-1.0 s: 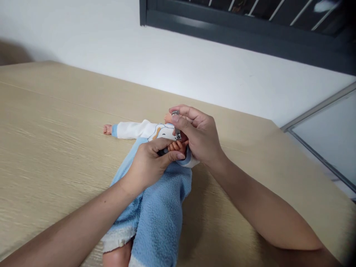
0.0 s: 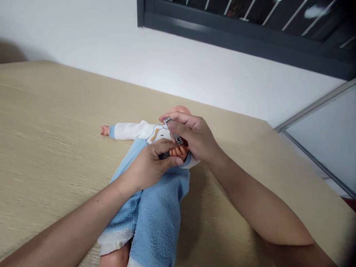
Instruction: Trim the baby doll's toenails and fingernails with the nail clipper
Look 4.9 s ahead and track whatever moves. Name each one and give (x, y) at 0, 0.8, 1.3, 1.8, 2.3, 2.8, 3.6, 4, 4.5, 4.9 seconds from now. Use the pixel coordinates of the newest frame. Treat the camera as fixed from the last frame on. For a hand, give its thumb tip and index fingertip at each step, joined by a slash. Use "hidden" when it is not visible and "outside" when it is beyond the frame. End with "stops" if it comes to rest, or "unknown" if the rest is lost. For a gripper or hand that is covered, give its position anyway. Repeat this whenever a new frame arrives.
silver nail clipper: (174, 132) (174, 133) (174, 128) (175, 126) (174, 126) (176, 125) (172, 130) (173, 130) (171, 132) (175, 125)
left hand: (186, 158)/(185, 156) (187, 158)/(185, 159) (186, 155)/(184, 159) (183, 148)/(179, 157) (183, 147)/(178, 158) (184, 149)/(180, 158) (185, 151)/(180, 159) (188, 152)/(181, 161) (189, 151)/(185, 159) (185, 152)/(186, 160)
right hand: (164, 121)/(159, 123) (164, 123)/(160, 124) (167, 118)/(161, 114) (168, 113)/(168, 108) (168, 114)/(169, 110) (170, 112)/(165, 110) (164, 116)/(159, 117) (165, 116)/(158, 119) (163, 120)/(157, 125) (171, 109)/(165, 114)

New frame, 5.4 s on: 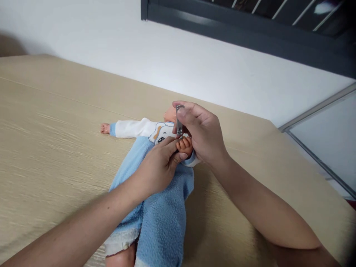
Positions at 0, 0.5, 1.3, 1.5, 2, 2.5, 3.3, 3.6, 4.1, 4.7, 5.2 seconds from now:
silver nail clipper: (180, 122) (178, 125) (178, 126) (179, 125) (177, 129) (176, 130) (176, 132) (176, 132) (177, 126) stops
right hand: (177, 105)/(172, 106) (174, 111)/(167, 108) (170, 113)/(167, 111) (172, 111)/(168, 110) (168, 114)/(165, 120) (168, 116)/(163, 121) (166, 119)/(161, 123) (166, 118)/(162, 123) (170, 112)/(166, 110) (166, 113)/(167, 115) (168, 114)/(170, 112)

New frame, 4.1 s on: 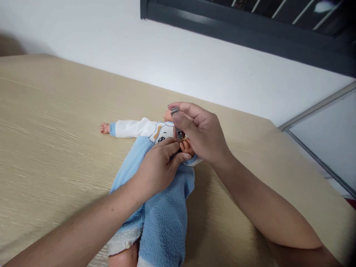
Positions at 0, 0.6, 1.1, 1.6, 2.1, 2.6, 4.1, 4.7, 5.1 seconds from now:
baby doll in blue and white outfit: (165, 166) (165, 166) (165, 166) (165, 166) (164, 167) (165, 166) (160, 173) (162, 173) (168, 167)
silver nail clipper: (177, 125) (177, 128) (177, 128) (177, 128) (176, 131) (176, 131) (171, 140) (176, 140) (178, 137)
left hand: (189, 149)/(188, 158) (188, 148)/(187, 157) (188, 148)/(188, 158) (188, 148)/(187, 159) (189, 150)/(191, 159) (188, 150)/(188, 160) (164, 238)/(185, 225) outside (165, 141)/(159, 147)
right hand: (170, 112)/(167, 109) (167, 113)/(167, 115) (168, 114)/(170, 112) (169, 112)/(169, 112) (164, 118)/(165, 123) (164, 118)/(165, 124) (169, 128)/(157, 130) (180, 127)/(164, 131) (185, 122)/(168, 126)

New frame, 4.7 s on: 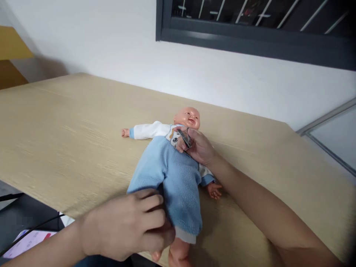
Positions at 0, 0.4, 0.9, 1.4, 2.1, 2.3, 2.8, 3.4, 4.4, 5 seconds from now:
baby doll in blue and white outfit: (172, 164) (178, 159) (175, 156) stops
silver nail clipper: (184, 138) (186, 135) (179, 129) stops
left hand: (156, 238)/(168, 236) (175, 136)/(171, 142) (175, 141)/(172, 143) (175, 141)/(173, 143) (175, 141)/(173, 144) (175, 141)/(173, 144) (176, 141)/(173, 145) (177, 143)/(174, 144) (177, 145)/(175, 144) (177, 145)/(177, 145)
right hand: (187, 127)/(175, 131) (191, 123)/(178, 127) (179, 127)/(183, 116) (183, 121)/(184, 118) (183, 120)/(184, 124) (183, 120)/(184, 124) (184, 119)/(187, 122) (185, 119)/(188, 122) (184, 120)/(187, 122) (182, 119)/(185, 120)

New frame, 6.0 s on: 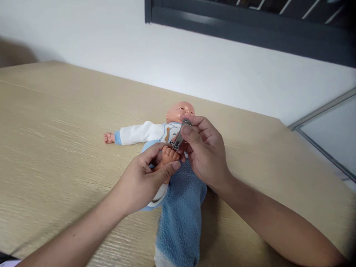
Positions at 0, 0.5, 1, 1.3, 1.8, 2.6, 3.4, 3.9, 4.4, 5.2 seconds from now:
left hand: (181, 160)/(177, 162) (181, 160)/(176, 163) (181, 160)/(175, 164) (181, 160)/(176, 162) (183, 163)/(178, 164) (183, 166)/(177, 163) (187, 170)/(178, 170) (188, 172)/(178, 171) (188, 171)/(179, 171) outside
right hand: (182, 123)/(184, 121) (181, 123)/(183, 122) (182, 123)/(184, 123) (182, 123)/(184, 123) (180, 122)/(184, 122) (179, 123)/(182, 123) (176, 123)/(181, 122) (176, 125)/(180, 123) (176, 125)/(177, 124) (182, 117)/(176, 127)

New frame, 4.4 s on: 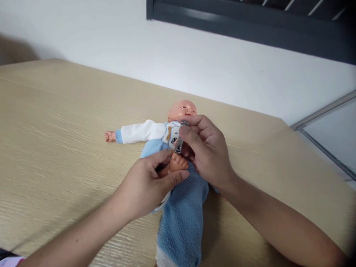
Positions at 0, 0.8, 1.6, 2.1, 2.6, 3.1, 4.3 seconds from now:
baby doll in blue and white outfit: (176, 165) (173, 168) (175, 172) (168, 160) stops
silver nail clipper: (181, 139) (180, 133) (186, 132) (199, 129) (182, 110) (170, 117) (169, 118)
left hand: (190, 171)/(181, 171) outside outside/(181, 242) (162, 130)/(161, 129) (163, 141)/(163, 131) (160, 140)/(164, 133) (160, 139)/(167, 135)
right hand: (179, 124)/(180, 122) (185, 115)/(178, 125) (190, 113)/(181, 121) (204, 118)/(205, 115) (191, 109)/(188, 90) (173, 111)/(170, 99) (173, 113)/(168, 103)

